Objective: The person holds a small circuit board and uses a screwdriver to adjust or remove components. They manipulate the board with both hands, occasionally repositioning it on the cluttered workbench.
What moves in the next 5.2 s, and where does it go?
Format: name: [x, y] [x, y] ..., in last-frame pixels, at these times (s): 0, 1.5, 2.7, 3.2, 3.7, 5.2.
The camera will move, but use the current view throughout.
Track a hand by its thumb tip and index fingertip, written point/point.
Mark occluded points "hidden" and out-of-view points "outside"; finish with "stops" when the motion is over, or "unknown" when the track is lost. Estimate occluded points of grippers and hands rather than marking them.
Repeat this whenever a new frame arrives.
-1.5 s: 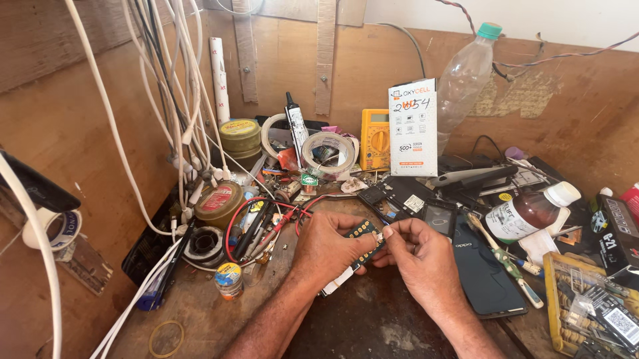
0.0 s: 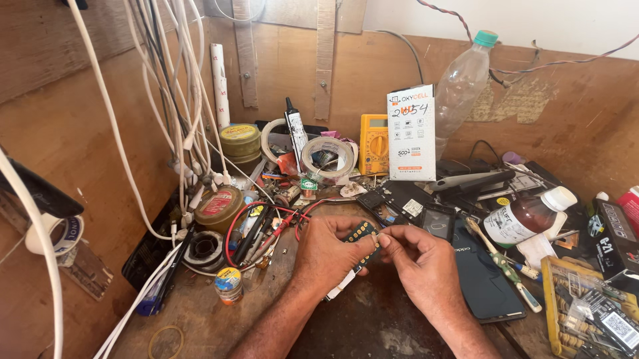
small phone circuit board: [354, 258] [354, 259] [370, 253] [370, 253] [369, 253] [367, 248]
left hand: [378, 238]/[374, 231] [362, 229]/[366, 223] [363, 221]/[359, 214] [361, 223]/[356, 214] [360, 222]/[355, 215] [359, 217]/[354, 210]
right hand: [382, 239]/[379, 236] [382, 235]/[377, 226] [370, 212]/[371, 205] [369, 211]/[369, 204] [368, 211]/[367, 205] [368, 204]/[361, 202]

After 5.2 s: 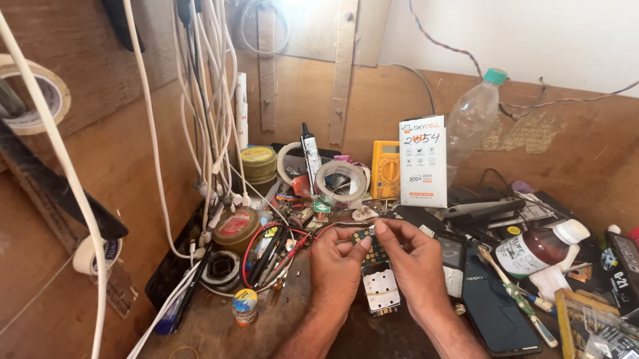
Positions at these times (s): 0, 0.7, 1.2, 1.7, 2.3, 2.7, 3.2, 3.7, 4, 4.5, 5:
right hand: [379, 228]/[371, 225] [391, 232]/[388, 215] [388, 240]/[385, 226] [384, 234]/[382, 231] [392, 240]/[382, 233] [385, 243]/[383, 235] [401, 243]/[405, 217] [370, 271]/[377, 227] [369, 276]/[381, 232] [375, 270]/[394, 232] [361, 279]/[386, 230]

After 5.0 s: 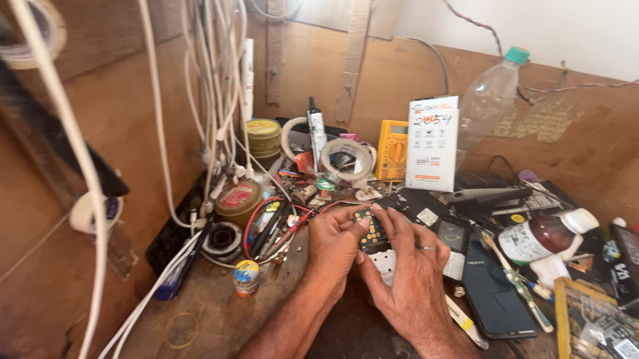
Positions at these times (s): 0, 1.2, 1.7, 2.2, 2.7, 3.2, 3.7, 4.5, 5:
small phone circuit board: [376, 249] [368, 237] [378, 261] [380, 266] [383, 266] [385, 264] [386, 264] [386, 263] [380, 248]
left hand: [368, 225]/[371, 210] [361, 214]/[366, 203] [370, 229]/[371, 216] [377, 234]/[375, 222] [381, 233]/[377, 221] [380, 232]/[377, 221] [381, 231]/[379, 222] [381, 230]/[379, 221] [373, 219]/[371, 208]
right hand: [361, 258]/[389, 212] [358, 249]/[374, 212] [401, 243]/[407, 219] [393, 217]/[388, 221] [389, 220]/[387, 222] [393, 223]/[393, 212] [393, 223]/[394, 214] [392, 221]/[394, 211] [401, 223]/[407, 212]

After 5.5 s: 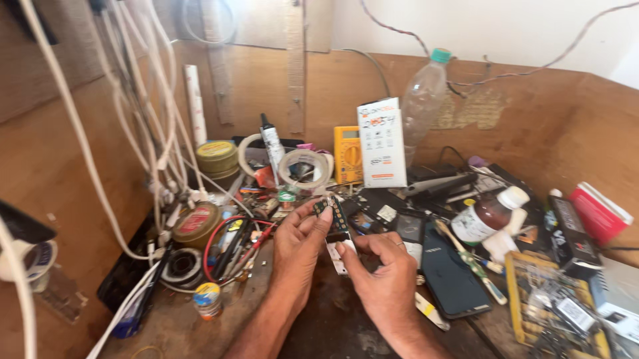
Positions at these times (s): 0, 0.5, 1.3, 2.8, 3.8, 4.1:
small phone circuit board: [336, 235] [350, 248] [331, 286] [308, 292] stops
blue-handled soldering iron: hidden hidden hidden [473, 263] [447, 255] [437, 260]
phone front housing with white keypad: [409, 237] [409, 237] [409, 237] [395, 224] stops
left hand: [327, 211]/[324, 200] [314, 211]/[327, 215] [322, 278]/[312, 264] [377, 254]/[385, 243] [401, 236]/[402, 239] [398, 230]/[396, 237]
right hand: [343, 247]/[356, 242] [342, 251]/[349, 233] [437, 268]/[440, 262] [494, 269]/[500, 252] [487, 270]/[476, 264] [466, 274]/[450, 270]

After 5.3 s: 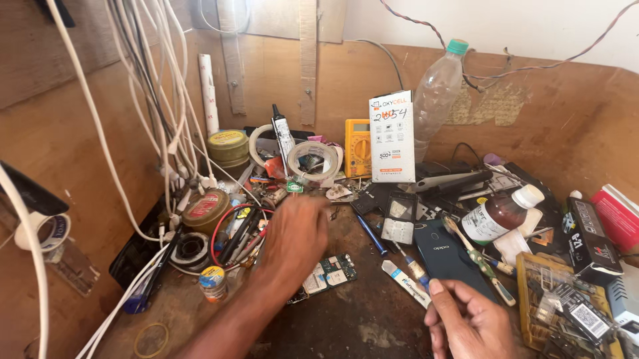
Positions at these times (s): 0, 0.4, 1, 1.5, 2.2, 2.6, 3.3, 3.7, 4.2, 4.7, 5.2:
small phone circuit board: [321, 276] [324, 269] [326, 270] [310, 256] [322, 269] [316, 270] [319, 275] [319, 277] stops
blue-handled soldering iron: [422, 279] [419, 280] [412, 276] [414, 274] [432, 273] [420, 274] [398, 268] [393, 273] [397, 279] stops
left hand: [325, 214]/[327, 208] [340, 279]/[325, 245] [342, 287]/[325, 244] [329, 266]/[313, 227] [336, 255]/[330, 251] [334, 253]/[335, 249] [335, 259]/[336, 253] [336, 258]/[337, 254] [336, 262]/[333, 251] [337, 263]/[335, 256] [337, 264]/[336, 256]
right hand: [433, 285]/[429, 301] [434, 283]/[421, 295] [428, 281]/[421, 286] [423, 282]/[419, 282] [442, 286]/[429, 274] [422, 284]/[423, 271] [396, 274]/[400, 257] [397, 285]/[396, 265] [401, 289]/[402, 269] [402, 291]/[406, 271] [396, 289]/[403, 276]

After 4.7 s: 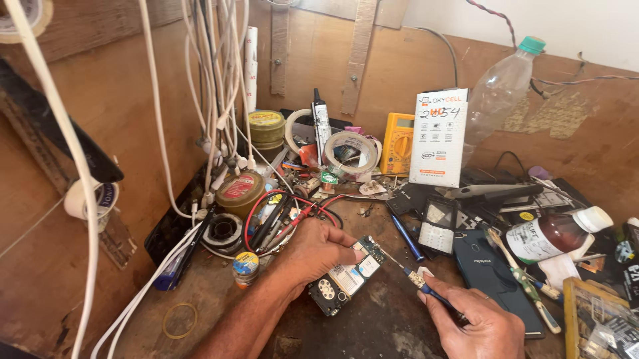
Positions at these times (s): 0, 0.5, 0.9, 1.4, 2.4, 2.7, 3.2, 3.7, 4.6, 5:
small phone circuit board: [344, 276] [346, 277] [345, 277] [344, 276] [365, 249] stops
blue-handled soldering iron: [425, 288] [420, 288] [422, 290] [417, 285] [435, 279] [435, 280] [438, 282] [443, 283] [445, 283] [449, 284]
left hand: [360, 260]/[357, 252] [360, 261]/[358, 252] [361, 261]/[359, 252] [360, 260]/[357, 252] [363, 231]/[373, 218] [379, 242]/[397, 191] [341, 230]/[367, 176] [375, 225]/[384, 217] [381, 201]/[394, 175] [313, 252]/[315, 219]
right hand: [424, 297]/[431, 277] [418, 295]/[427, 281] [432, 282]/[431, 313] [423, 287]/[426, 299] [443, 283]/[448, 290] [441, 281]/[443, 291] [445, 283]/[444, 290] [442, 288]/[452, 283] [443, 286]/[451, 283] [444, 287]/[460, 277]

